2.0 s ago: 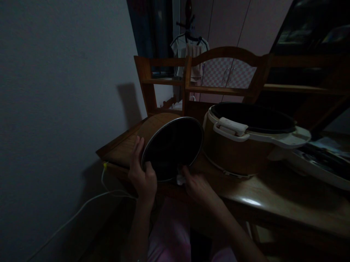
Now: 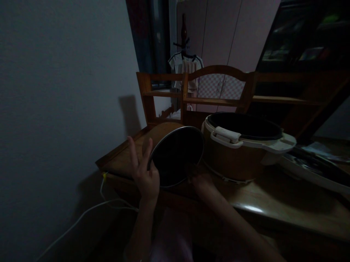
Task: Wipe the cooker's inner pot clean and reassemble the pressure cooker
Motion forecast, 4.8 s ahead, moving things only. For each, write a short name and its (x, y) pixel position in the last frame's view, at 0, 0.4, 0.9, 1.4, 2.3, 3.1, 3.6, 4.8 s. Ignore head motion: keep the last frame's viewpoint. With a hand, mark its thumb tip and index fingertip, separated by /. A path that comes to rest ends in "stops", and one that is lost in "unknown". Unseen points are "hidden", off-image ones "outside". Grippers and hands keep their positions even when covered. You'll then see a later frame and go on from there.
dark inner pot: (173, 154) (166, 158) (172, 156) (174, 154) (176, 153) stops
white paper tissue: (191, 177) (169, 192) (172, 188) (172, 182) (185, 178) (181, 178) (180, 180) (171, 182)
left hand: (151, 159)/(152, 140) (142, 153)/(157, 129) (157, 144)/(175, 124) (166, 137)/(181, 125) (172, 135)/(186, 125) (176, 133)/(188, 125) stops
right hand: (193, 178)/(184, 169) (174, 194)/(163, 177) (178, 191)/(167, 177) (179, 184)/(168, 172) (189, 176)/(181, 168) (186, 182)/(179, 169) (185, 183)/(176, 169) (176, 187)/(167, 174)

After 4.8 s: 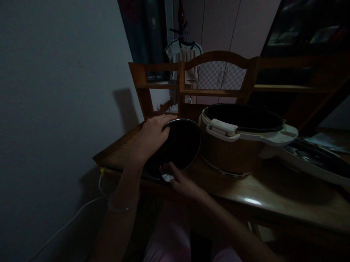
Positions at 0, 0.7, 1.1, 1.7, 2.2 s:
white paper tissue: (167, 176) (166, 174) (173, 173) (176, 170) (167, 179)
right hand: (172, 181)/(163, 168) (171, 180)/(164, 159) (178, 174)/(170, 158) (182, 176)/(175, 162) (174, 183)/(164, 169)

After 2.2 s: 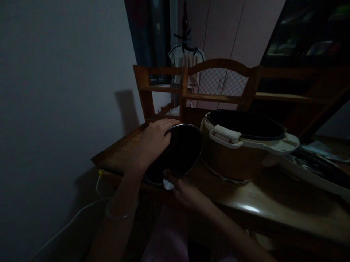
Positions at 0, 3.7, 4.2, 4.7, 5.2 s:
white paper tissue: (168, 183) (179, 169) (176, 165) (177, 163) (179, 162)
right hand: (174, 188)/(165, 173) (188, 159)/(185, 156) (183, 159)/(178, 158) (185, 164)/(182, 160) (182, 162)/(179, 157)

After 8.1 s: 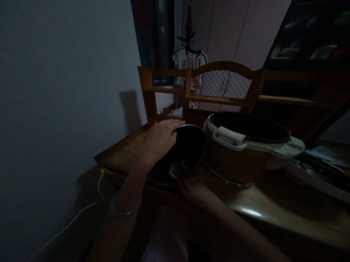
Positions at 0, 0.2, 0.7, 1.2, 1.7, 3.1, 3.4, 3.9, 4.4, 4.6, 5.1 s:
white paper tissue: (176, 170) (184, 165) (188, 158) stops
right hand: (180, 184)/(173, 177) (184, 179)/(181, 174) (189, 169)/(186, 158) stops

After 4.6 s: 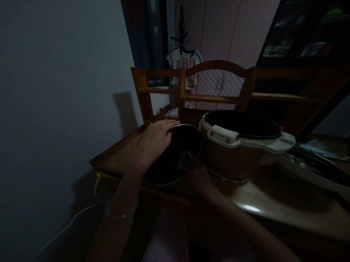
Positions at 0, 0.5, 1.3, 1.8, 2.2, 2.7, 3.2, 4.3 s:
right hand: (185, 170)/(182, 158) (186, 170)/(182, 158) (185, 169)/(182, 158) (186, 170)/(182, 158) (185, 169)/(183, 158) (188, 170)/(182, 161) (189, 171)/(184, 166) (190, 173)/(185, 171)

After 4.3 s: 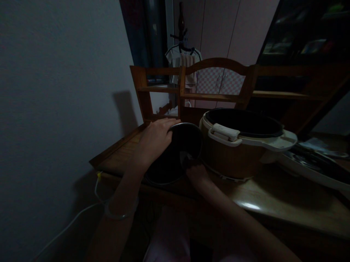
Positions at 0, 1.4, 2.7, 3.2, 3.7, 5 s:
white paper tissue: (185, 158) (167, 170) (165, 171) (191, 140) (189, 149) (190, 152)
right hand: (191, 171)/(186, 169) (176, 182)/(167, 177) (174, 185)/(159, 174) (194, 154)/(187, 146) (192, 162)/(186, 156) (195, 165)/(187, 157)

